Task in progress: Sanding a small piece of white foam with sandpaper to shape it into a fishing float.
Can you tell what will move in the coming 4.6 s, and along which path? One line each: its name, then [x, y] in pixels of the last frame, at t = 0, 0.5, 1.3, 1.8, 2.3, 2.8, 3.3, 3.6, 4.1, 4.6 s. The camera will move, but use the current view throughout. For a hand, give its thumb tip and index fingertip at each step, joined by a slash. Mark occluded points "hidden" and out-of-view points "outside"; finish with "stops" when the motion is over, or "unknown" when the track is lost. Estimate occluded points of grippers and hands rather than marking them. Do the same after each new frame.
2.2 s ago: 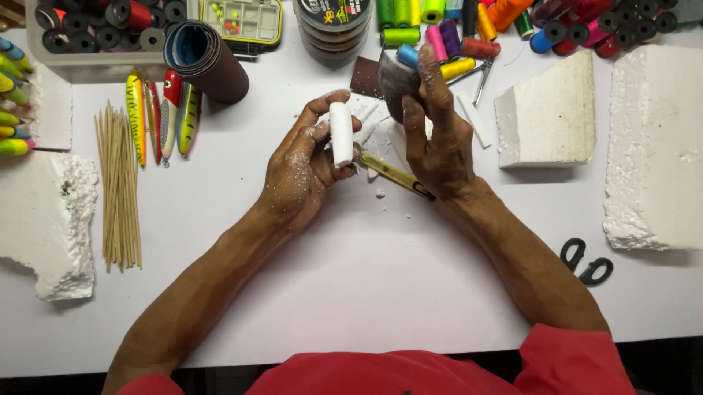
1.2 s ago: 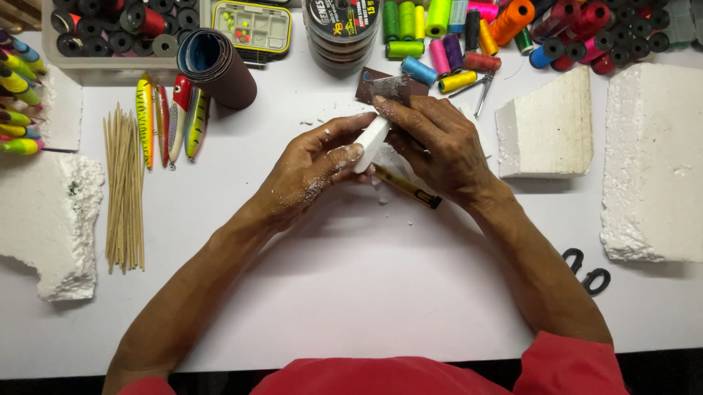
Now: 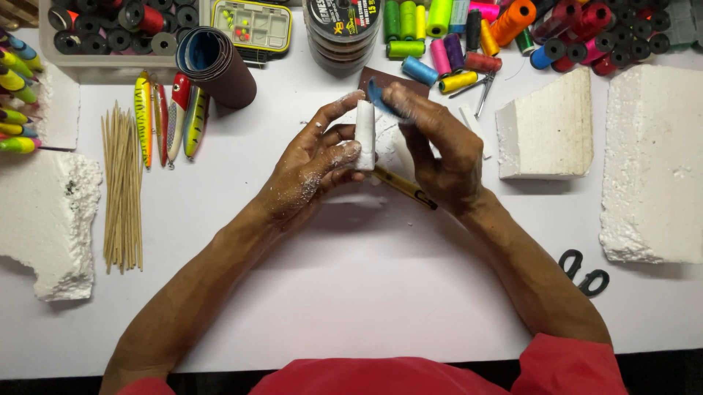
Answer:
small white foam piece: [365, 135] [364, 136] [363, 139] [362, 142] [361, 146] [360, 142] [359, 149] [358, 153] [358, 158] [347, 159]
blue-backed sandpaper piece: [382, 101] [364, 140] [383, 119] [359, 144] [380, 108] [379, 119] [357, 141] [353, 147] [370, 116] [358, 149]
left hand: [356, 145]/[360, 98] [350, 140]/[366, 109] [347, 141]/[362, 105] [346, 134]/[368, 103] [348, 143]/[364, 113] [344, 133]/[366, 107] [346, 131]/[365, 106] [343, 134]/[366, 112] [344, 142]/[365, 128] [334, 132]/[365, 120]
right hand: [404, 123]/[395, 96] [375, 165]/[354, 144] [395, 134]/[372, 107] [370, 167]/[348, 145] [391, 127]/[374, 99] [369, 153]/[371, 111] [369, 164]/[348, 139] [374, 166]/[343, 149] [363, 153]/[359, 112] [368, 173]/[351, 149]

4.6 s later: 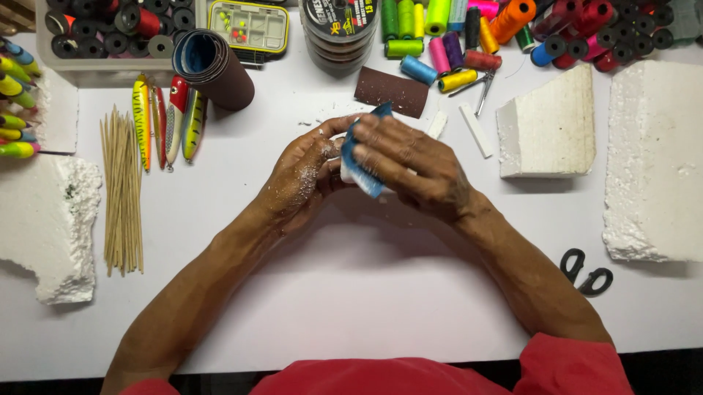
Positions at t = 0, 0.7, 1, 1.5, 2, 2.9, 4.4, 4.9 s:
small white foam piece: [345, 160] [346, 162] [350, 151] [348, 155] [354, 148] hidden [357, 154] [346, 157]
blue-backed sandpaper piece: [356, 150] [357, 149] [385, 106] [364, 140] [372, 119] [352, 154] [375, 120] [361, 150]
left hand: [331, 133]/[363, 121] [337, 133]/[365, 120] [323, 133]/[352, 111] [339, 136]/[353, 109] [341, 134]/[359, 112] [336, 127]/[361, 106] [346, 138]/[368, 119] [341, 131]/[366, 110]
right hand: [366, 174]/[348, 151] [374, 181]/[350, 148] [401, 122]/[379, 96] [381, 168]/[352, 137] [362, 151]/[361, 112] [368, 197]/[342, 157] [370, 154]/[362, 113] [368, 175]/[350, 146]

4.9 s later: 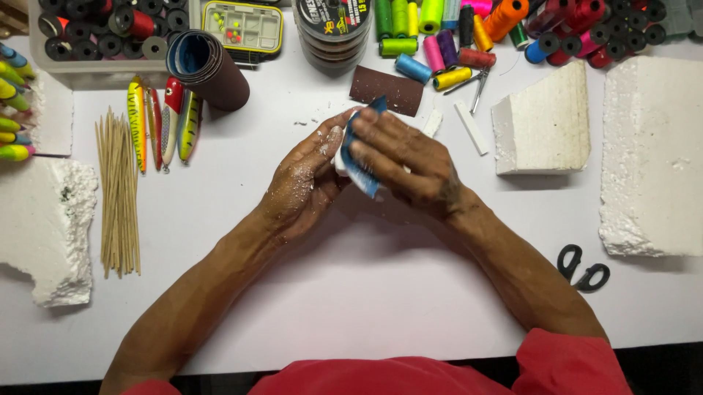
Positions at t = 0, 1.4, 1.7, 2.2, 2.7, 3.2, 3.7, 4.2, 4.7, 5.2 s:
small white foam piece: [341, 157] [339, 157] [343, 149] [349, 151] [346, 138] [352, 150] [354, 156] [357, 149] [343, 147] [347, 148]
blue-backed sandpaper piece: [355, 149] [354, 146] [361, 142] [375, 105] [392, 106] [378, 107] [367, 113] [383, 115] [368, 123] [373, 116]
left hand: [335, 130]/[360, 109] [335, 134]/[357, 115] [336, 131]/[358, 111] [338, 141]/[358, 119] [333, 130]/[354, 105] [340, 141]/[360, 115] [344, 147]/[362, 121] [354, 156]/[368, 122] [356, 157]/[360, 130] [336, 139]/[353, 116]
right hand: [363, 174]/[344, 145] [369, 164]/[343, 145] [370, 162]/[347, 138] [387, 118]/[369, 93] [406, 118]/[392, 90] [390, 124]/[371, 95] [375, 129]/[356, 103] [397, 131]/[376, 103] [359, 152]/[355, 113] [385, 129]/[367, 104]

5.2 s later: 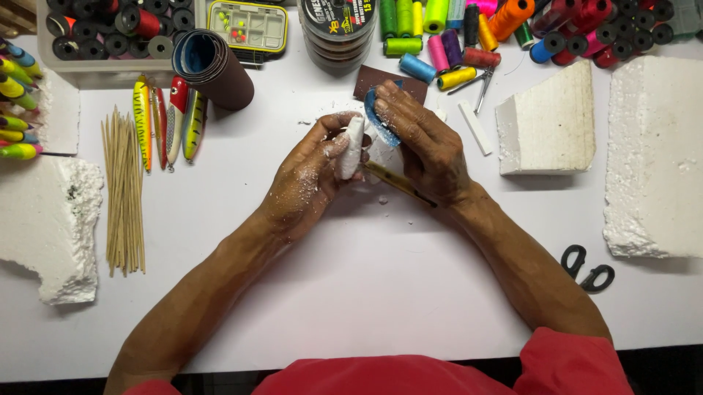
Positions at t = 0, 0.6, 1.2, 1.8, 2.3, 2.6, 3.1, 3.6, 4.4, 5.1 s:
small white foam piece: [351, 148] [356, 166] [361, 157] [356, 164] [355, 168] [356, 161] [357, 160] [354, 160] [347, 162] [358, 155]
blue-backed sandpaper piece: [378, 116] [366, 126] [375, 113] [367, 126] [366, 134] [371, 133] [374, 115] [369, 137] [361, 135] [384, 107]
left hand: [340, 138]/[358, 116] [349, 146]/[369, 121] [352, 150]/[370, 121] [355, 151]/[371, 125] [359, 150]/[377, 121] [355, 148]/[376, 123] [349, 151]/[369, 129] [346, 139]/[368, 118] [344, 142]/[365, 123] [347, 146]/[369, 122]
right hand: [390, 129]/[372, 105] [355, 164]/[356, 117] [386, 131]/[365, 106] [364, 149]/[354, 116] [363, 167]/[353, 127] [373, 168]/[360, 126] [379, 134]/[360, 105] [372, 169]/[360, 132] [365, 156]/[354, 125] [392, 128]/[378, 95]

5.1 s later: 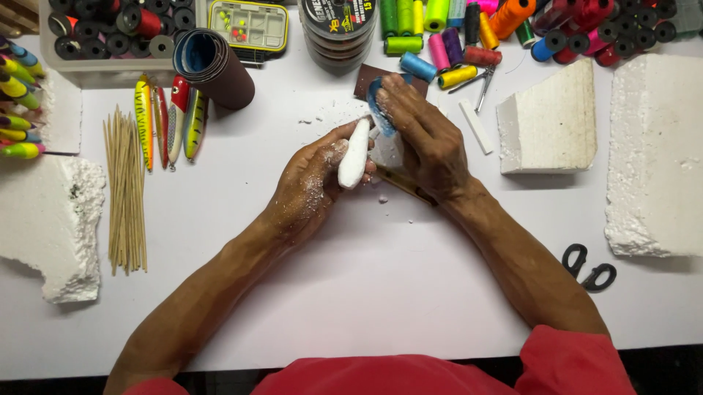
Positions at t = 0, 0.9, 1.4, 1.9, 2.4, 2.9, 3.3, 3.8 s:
small white foam piece: [355, 155] [348, 161] [342, 160] [344, 155] [346, 141] [341, 149] [345, 156] [349, 156]
blue-backed sandpaper piece: [380, 106] [355, 129] [356, 138] [354, 130] [371, 127] [355, 146] [359, 130] [368, 132]
left hand: [344, 146]/[365, 122] [340, 144]/[358, 124] [337, 135]/[358, 114] [332, 133]/[352, 113] [332, 130]/[353, 108] [331, 133]/[353, 112] [336, 139]/[356, 119] [342, 145]/[364, 121]
right hand: [388, 128]/[374, 95] [354, 160]/[348, 126] [357, 176]/[348, 133] [357, 161]/[347, 126] [366, 160]/[359, 115] [359, 167]/[345, 140] [361, 162]/[352, 123] [370, 166]/[361, 122]

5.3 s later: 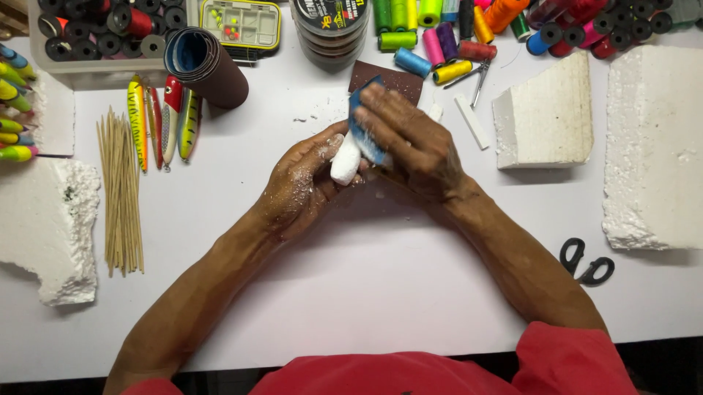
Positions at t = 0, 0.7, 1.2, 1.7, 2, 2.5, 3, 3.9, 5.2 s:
small white foam piece: [346, 158] [350, 155] [339, 164] [346, 151] [347, 151] [344, 155] [349, 138] [357, 131] [356, 145]
blue-backed sandpaper piece: [364, 122] [374, 108] [358, 141] [376, 112] [373, 112] [363, 123] [396, 102] [380, 122] [368, 126]
left hand: [339, 141]/[361, 120] [339, 145]/[362, 124] [339, 138]/[361, 114] [337, 142]/[358, 120] [336, 144]/[359, 120] [336, 148]/[360, 122] [332, 133]/[350, 96] [340, 137]/[349, 132] [359, 157]/[352, 104]
right hand: [357, 155]/[353, 114] [388, 121]/[368, 94] [368, 170]/[346, 133] [386, 137]/[363, 100] [384, 136]/[358, 99] [361, 159]/[349, 115] [406, 110]/[389, 80] [362, 144]/[372, 104] [375, 138]/[359, 110]

